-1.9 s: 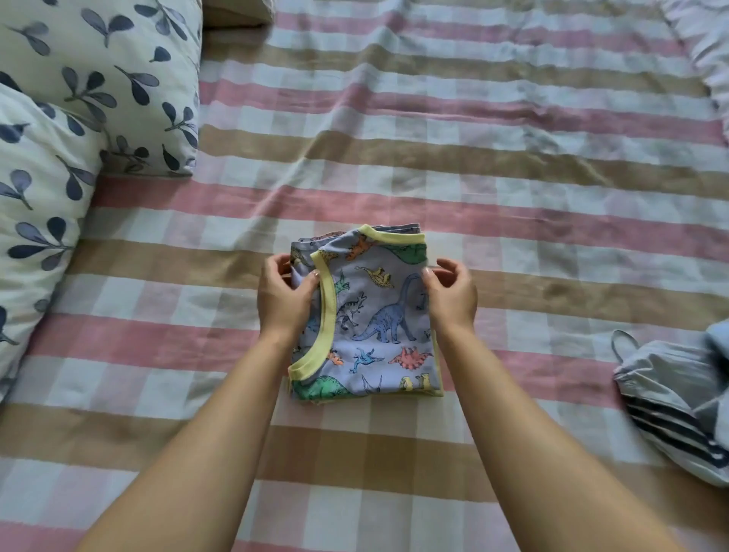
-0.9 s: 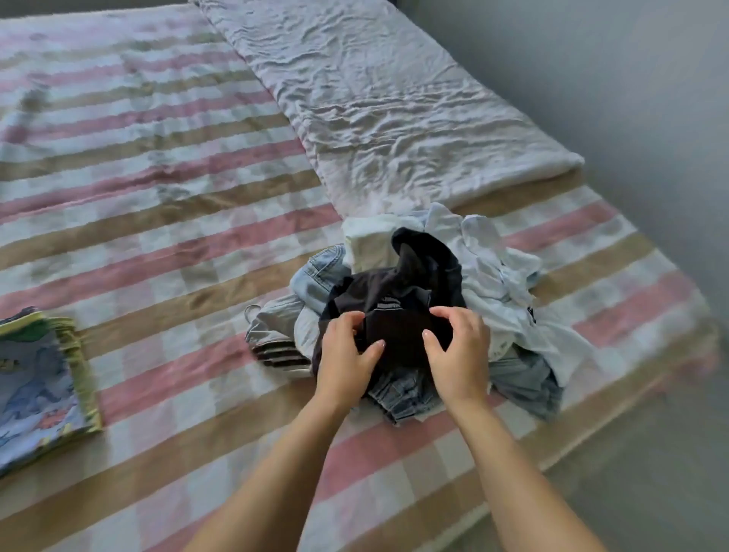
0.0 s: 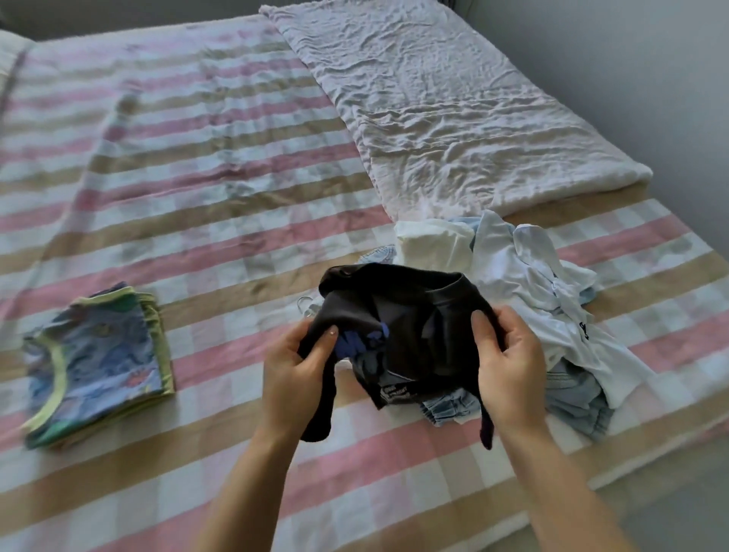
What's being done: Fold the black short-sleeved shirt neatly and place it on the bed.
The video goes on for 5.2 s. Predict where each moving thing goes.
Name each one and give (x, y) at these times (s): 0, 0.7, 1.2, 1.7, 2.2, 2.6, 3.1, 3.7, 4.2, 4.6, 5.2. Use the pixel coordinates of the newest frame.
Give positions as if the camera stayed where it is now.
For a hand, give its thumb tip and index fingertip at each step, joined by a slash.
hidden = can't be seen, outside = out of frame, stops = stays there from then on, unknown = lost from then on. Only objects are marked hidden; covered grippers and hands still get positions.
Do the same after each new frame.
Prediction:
black printed T-shirt: (401, 332) outside (214, 541) (215, 535) (184, 477) (201, 470) (186, 469) (182, 502) (212, 477) (206, 485) (221, 487)
left hand: (330, 330)/(345, 332) outside (140, 494)/(169, 506) (165, 477)/(169, 482) (78, 373)/(74, 378) (98, 377)/(89, 367) outside outside outside outside outside
right hand: (473, 309)/(460, 316) (242, 444)/(223, 454) (271, 437)/(280, 429) (290, 431)/(285, 434) (265, 326)/(273, 327) (261, 330)/(265, 316) (300, 509)/(300, 505) (335, 544)/(337, 548) outside outside outside

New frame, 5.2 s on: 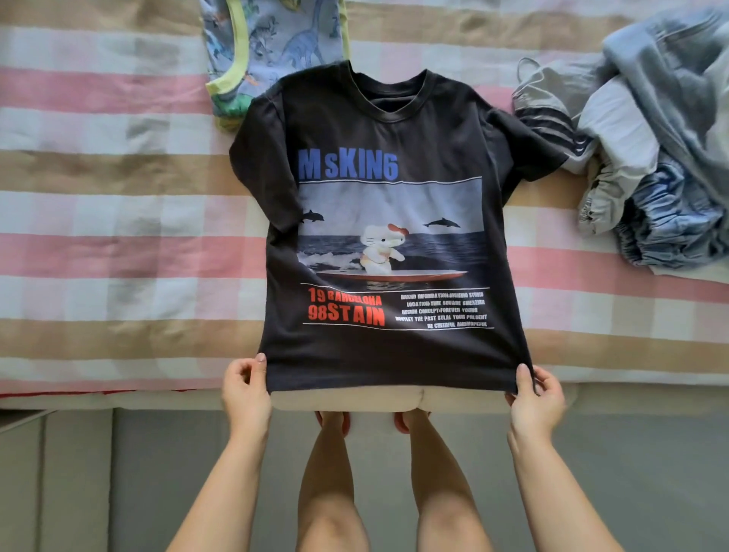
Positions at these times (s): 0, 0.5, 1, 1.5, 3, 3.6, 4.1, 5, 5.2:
black printed T-shirt: (391, 233) (383, 227) (376, 227) (365, 217) (395, 196) (404, 194) (376, 215) (350, 207) (347, 211)
left hand: (260, 353)/(262, 366) (261, 241)/(254, 233) (223, 141)/(217, 138) (189, 117)/(180, 121) (495, 106)/(496, 90) (468, 74)/(495, 96) (424, 130)/(423, 122) (203, 167)/(191, 154) (223, 156)/(198, 149)
right hand: (523, 365)/(527, 364) (421, 233)/(414, 221) (331, 93)/(354, 58) (322, 62)/(337, 57) (563, 84)/(576, 81) (487, 125)/(496, 113) (438, 195)/(452, 159) (237, 113)/(227, 91) (226, 105)/(212, 74)

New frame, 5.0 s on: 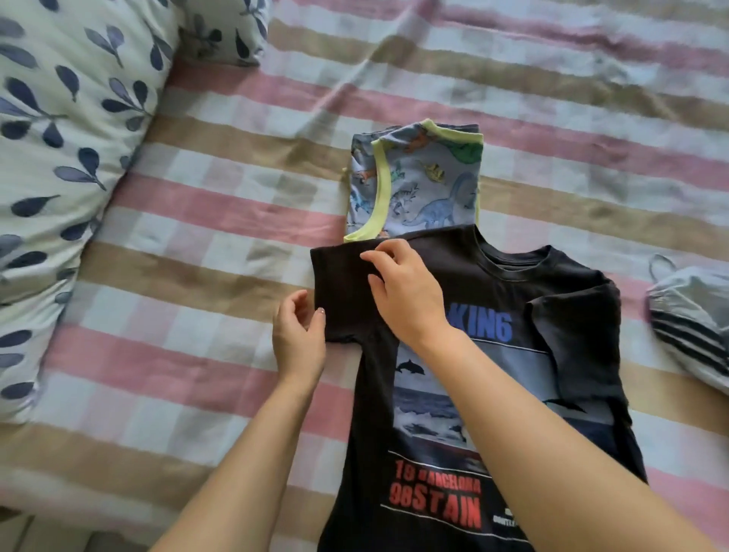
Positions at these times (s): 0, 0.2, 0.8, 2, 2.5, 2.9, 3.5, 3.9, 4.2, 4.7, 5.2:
black printed T-shirt: (478, 398) (471, 398) (471, 394) (500, 399) (517, 414) (517, 414) (507, 414) (514, 427) (523, 422) (543, 488) (509, 397)
left hand: (317, 307)/(307, 291) (337, 298)/(312, 283) (341, 301)/(323, 292) (418, 241)/(399, 213) (443, 273)/(437, 251) (406, 506)/(403, 485) outside/(370, 528) outside/(348, 541) (325, 515)/(337, 510) outside (367, 288)/(378, 280)
right hand: (373, 272)/(366, 248) (358, 256)/(352, 226) (343, 261)/(326, 230) (594, 275)/(612, 270) (595, 306)/(604, 286) outside outside outside outside outside (683, 367)/(695, 365)

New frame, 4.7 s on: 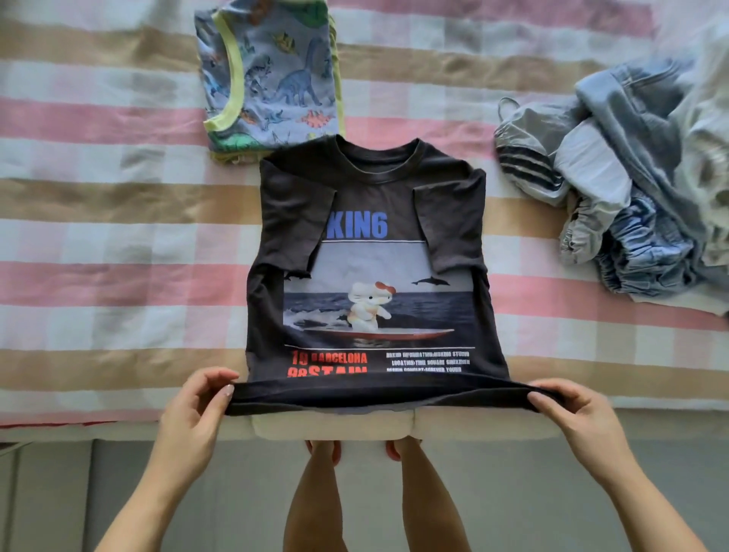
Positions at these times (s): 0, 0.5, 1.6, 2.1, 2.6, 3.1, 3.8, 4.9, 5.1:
black printed T-shirt: (374, 279) (375, 243) (376, 234) (375, 299) (377, 304) (376, 303) (361, 291) (354, 295) (349, 291)
left hand: (229, 388)/(240, 379) (230, 165)/(244, 158) (238, 277)/(247, 281) (247, 353)/(250, 359) (263, 252)/(261, 237) (254, 223)/(243, 226) (460, 228)/(460, 217) (477, 256)/(477, 239) (466, 238)/(464, 226)
right hand: (528, 397)/(524, 393) (510, 185)/(513, 178) (515, 275)/(506, 281) (506, 346)/(503, 356) (446, 246)/(447, 232) (480, 216)/(488, 219) (493, 317)/(499, 310) (464, 352)/(486, 348) (436, 346)/(460, 330)

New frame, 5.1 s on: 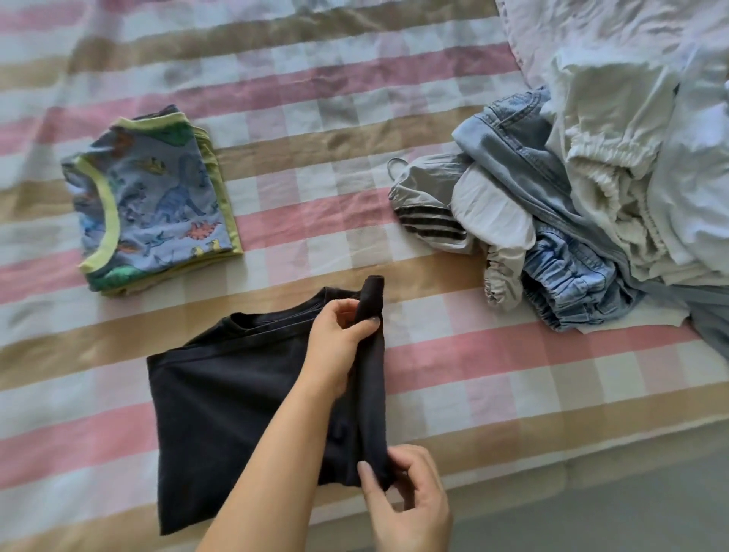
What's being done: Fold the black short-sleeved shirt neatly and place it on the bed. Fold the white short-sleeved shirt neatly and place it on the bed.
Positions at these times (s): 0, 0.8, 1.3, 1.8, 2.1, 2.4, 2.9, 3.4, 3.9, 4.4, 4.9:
black printed T-shirt: (268, 404) (246, 413) (240, 414) (175, 335) (135, 178) (167, 194) (160, 194) (148, 183) stops
white short-sleeved collared shirt: (695, 176) (695, 176) (695, 176) (695, 176) (695, 176) (695, 176) (695, 176) (695, 176) (695, 176) (711, 185) outside
left hand: (376, 319)/(369, 307) (142, 397)/(141, 392) (192, 420)/(186, 427) (102, 335)/(88, 317) (30, 154)/(20, 142) (86, 177)/(85, 180) (98, 241)/(91, 253) (240, 238)/(243, 226) (596, 207)/(609, 204) (686, 217)/(640, 184) outside
right hand: (354, 466)/(368, 449) (193, 509)/(186, 484) (270, 392)/(276, 384) (200, 298)/(185, 284) (133, 124)/(125, 115) (174, 153)/(180, 150) (209, 219)/(222, 228) (346, 235)/(336, 234) (659, 220)/(651, 216) (715, 235)/(723, 222) outside

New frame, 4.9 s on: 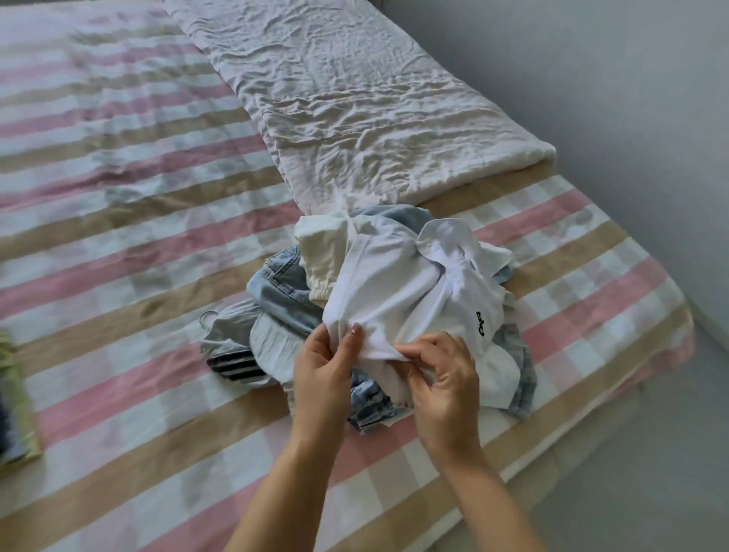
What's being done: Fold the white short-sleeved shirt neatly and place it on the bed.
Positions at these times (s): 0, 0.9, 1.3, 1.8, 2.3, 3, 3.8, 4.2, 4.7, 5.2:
white short-sleeved collared shirt: (412, 302) (291, 501) (286, 500) (278, 500) (263, 508) (265, 505) outside outside outside outside
left hand: (360, 323)/(366, 323) outside outside outside (254, 513)/(250, 495) (296, 479)/(285, 486) outside outside (20, 540)/outside unknown
right hand: (394, 353)/(389, 344) outside outside outside outside outside (173, 518)/(189, 529) (200, 461)/(206, 488) (154, 527)/(152, 529) outside

